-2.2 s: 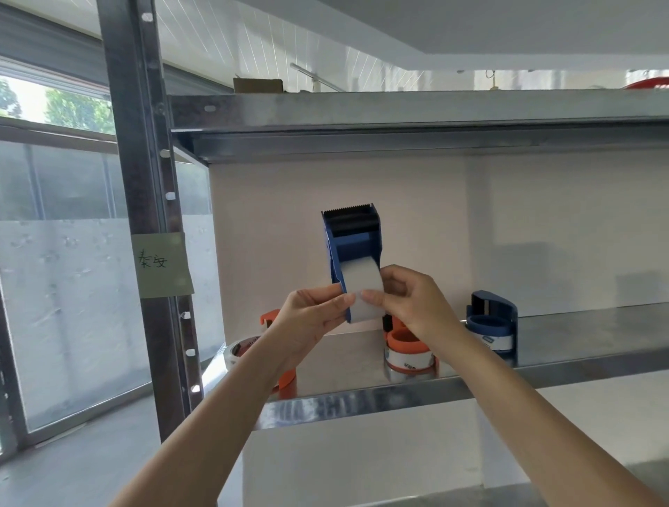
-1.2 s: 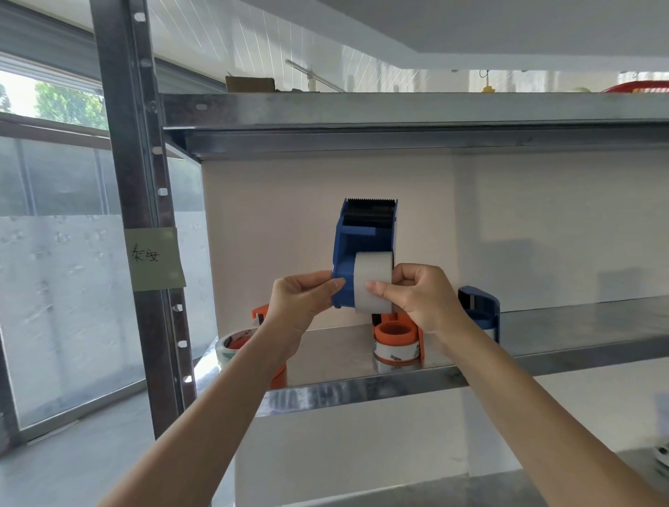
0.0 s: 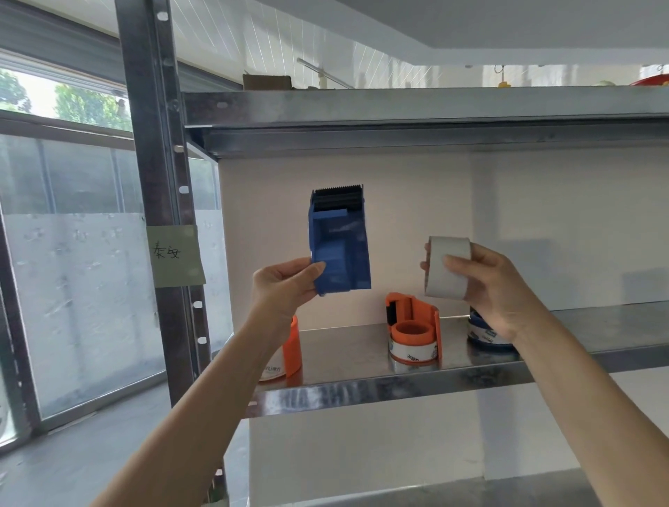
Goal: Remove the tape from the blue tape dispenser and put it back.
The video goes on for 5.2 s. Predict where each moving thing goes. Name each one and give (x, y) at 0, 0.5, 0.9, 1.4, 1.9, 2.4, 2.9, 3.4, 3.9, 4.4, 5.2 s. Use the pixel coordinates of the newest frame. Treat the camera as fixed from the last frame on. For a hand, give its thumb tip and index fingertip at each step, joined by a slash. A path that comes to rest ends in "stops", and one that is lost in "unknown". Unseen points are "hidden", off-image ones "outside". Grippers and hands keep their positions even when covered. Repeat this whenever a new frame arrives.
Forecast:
blue tape dispenser: (340, 240) (358, 265) (363, 292) (354, 326) (356, 343) (356, 343) (356, 343) hidden hidden hidden hidden
plain white tape roll: (447, 268) (418, 289) (407, 304) (391, 313) (407, 298) (462, 287) (625, 299) outside outside outside outside
left hand: (322, 264)/(319, 262) (330, 284)/(340, 281) (337, 317)/(348, 314) (322, 342)/(329, 337) (402, 296)/(400, 298) (460, 290)/(454, 296) (614, 304)/(610, 305) outside outside outside outside
right hand: (443, 261)/(431, 245) (414, 280)/(401, 269) (400, 292)/(390, 285) (376, 301)/(370, 300) (402, 287)/(396, 285) (477, 288)/(480, 294) (648, 306)/(653, 311) outside outside outside outside

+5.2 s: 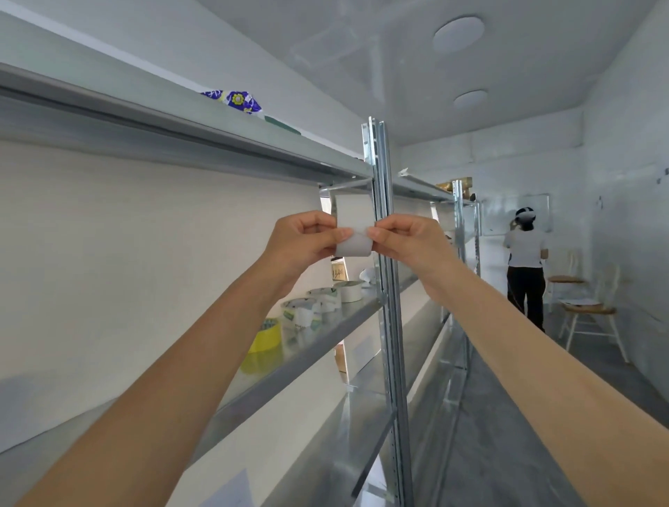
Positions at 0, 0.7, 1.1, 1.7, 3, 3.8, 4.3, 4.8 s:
plain white tape roll: (354, 225) (350, 231) (334, 243) (315, 247) (335, 299) (335, 299) (335, 299) hidden
clear tape roll with green logo: (324, 300) (324, 300) (324, 300) (322, 279) (360, 239) (317, 246) (265, 271) (126, 330)
left hand: (349, 235)/(341, 229) (344, 235)/(339, 231) (327, 246)/(325, 241) (308, 251)/(307, 246) (331, 269)/(334, 261) (321, 252)/(318, 250) (272, 275)/(269, 271) (125, 333)/(130, 331)
right hand: (369, 233)/(367, 233) (355, 234)/(354, 234) (332, 277)/(328, 276) (330, 274)/(330, 278) (370, 243)/(369, 243) (328, 250)/(329, 251) (279, 274)/(274, 275) (142, 333)/(140, 335)

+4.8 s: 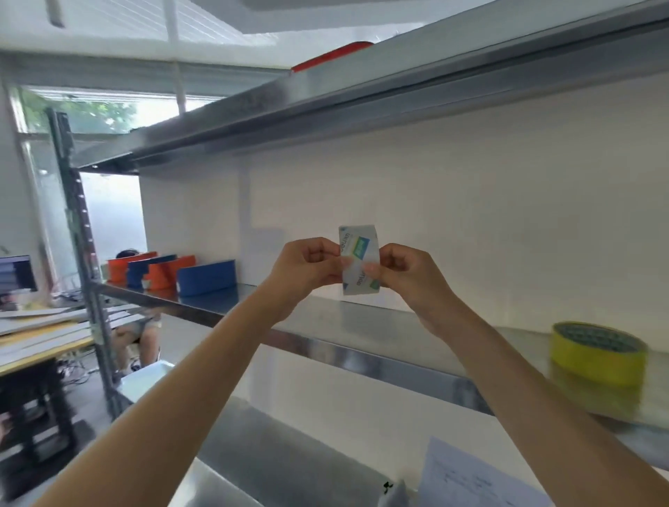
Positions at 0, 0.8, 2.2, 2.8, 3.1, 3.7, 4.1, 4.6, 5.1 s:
blue tape dispenser: (144, 272) (144, 272) (144, 272) (144, 272) (144, 272) (140, 273) (137, 261) (113, 226) (118, 217)
clear tape roll with green logo: (360, 259) (113, 256) (111, 227) (104, 234) (108, 235) (115, 243) (110, 239) (99, 235) (94, 232)
left hand: (347, 260)/(346, 259) (102, 260)/(97, 259) (109, 227)/(111, 226) (109, 237)/(111, 234) (112, 234)/(120, 233) (131, 281)/(147, 276) (133, 270)/(138, 250) (114, 250)/(116, 223) (121, 250)/(114, 216)
right hand: (363, 265)/(364, 266) (118, 259)/(124, 259) (119, 228)/(124, 222) (114, 239)/(118, 235) (120, 239)/(119, 235) (124, 248)/(125, 243) (121, 244)/(122, 239) (110, 239)/(111, 235) (105, 237)/(107, 226)

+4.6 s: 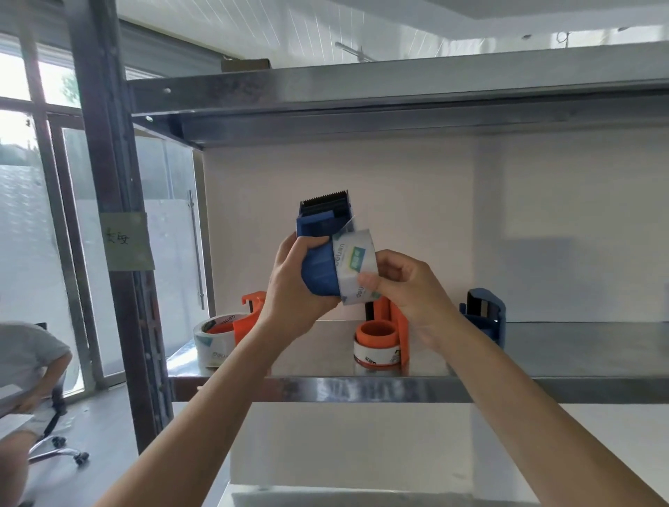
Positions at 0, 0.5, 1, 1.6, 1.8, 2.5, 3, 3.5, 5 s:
blue tape dispenser: (325, 246) (366, 225) (415, 218) (370, 227) (356, 236) (363, 241) (389, 228) (412, 222) (426, 234)
clear tape roll with green logo: (356, 267) (384, 260) (415, 258) (379, 266) (360, 278) (360, 287) (392, 272) (421, 274) (432, 285)
left hand: (352, 297)/(325, 240) (367, 295)/(361, 224) (415, 246)/(395, 242) (424, 255)/(400, 260) (397, 267)/(389, 280) (399, 289)/(375, 285) (437, 291)/(411, 273) (465, 280)/(459, 275) (482, 287)/(417, 260)
right hand: (360, 275)/(357, 264) (380, 270)/(378, 247) (409, 279)/(418, 244) (410, 273)/(427, 260) (388, 242)/(398, 210) (371, 229)/(367, 229) (400, 204)/(395, 211) (426, 185)/(423, 199) (545, 171)/(529, 187)

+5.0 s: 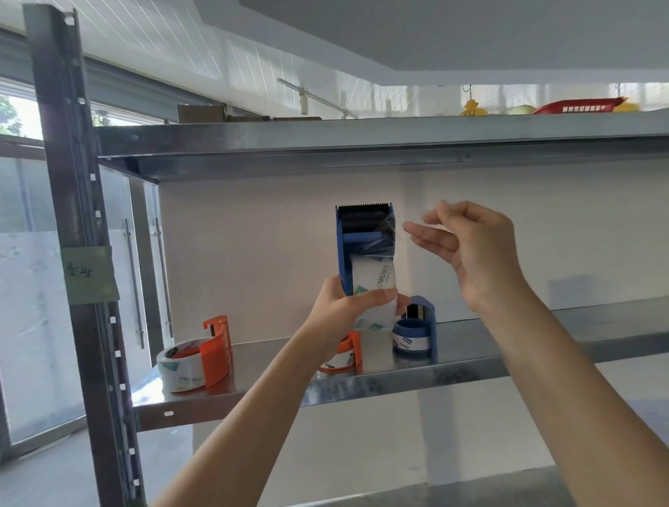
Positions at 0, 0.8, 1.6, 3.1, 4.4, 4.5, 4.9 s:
blue tape dispenser: (366, 253) (405, 252) (372, 259) (372, 253) (362, 279) (357, 281) (322, 268)
clear tape roll with green logo: (373, 292) (402, 295) (371, 297) (362, 292) (339, 314) (338, 317) (305, 298)
left hand: (405, 288)/(361, 274) (428, 272)/(398, 286) (400, 295)/(375, 297) (392, 305)/(379, 303) (349, 300)/(342, 321) (327, 296)/(329, 322) (272, 283)/(287, 299)
right hand: (439, 206)/(429, 218) (425, 170)/(418, 186) (398, 191)/(394, 199) (406, 203)/(405, 205) (380, 234)/(352, 243) (372, 237)/(345, 246) (343, 241)/(321, 233)

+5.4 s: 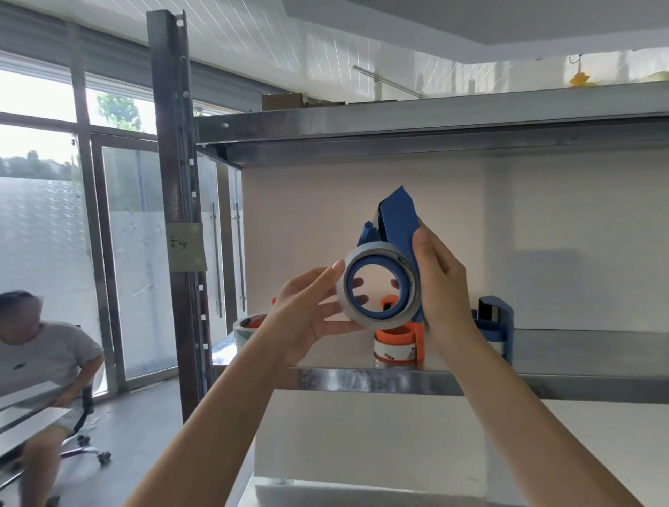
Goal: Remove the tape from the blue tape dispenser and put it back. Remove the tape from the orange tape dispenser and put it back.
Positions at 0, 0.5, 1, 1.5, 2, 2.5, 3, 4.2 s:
blue tape dispenser: (391, 259) (370, 266) (334, 301) (334, 310) (332, 327) stops
clear tape roll with green logo: (377, 285) (352, 293) (318, 319) (320, 325) (322, 336) (322, 337) (322, 335) (317, 336)
orange tape dispenser with narrow roll: (398, 343) (398, 343) (398, 343) (398, 343) (398, 343) (398, 343) (398, 343) (392, 303)
left hand: (342, 268)/(356, 272) (316, 275)/(325, 282) (294, 294)/(301, 306) (299, 318)/(309, 316) (300, 322)/(311, 329) (298, 325)/(305, 317) (299, 321)/(304, 310) (404, 326)/(390, 304)
right hand: (417, 234)/(407, 220) (380, 276)/(375, 237) (324, 336)/(339, 275) (321, 325)/(331, 294) (327, 313)/(326, 314) (331, 308)/(330, 309) (334, 304)/(335, 305) (416, 316)/(424, 298)

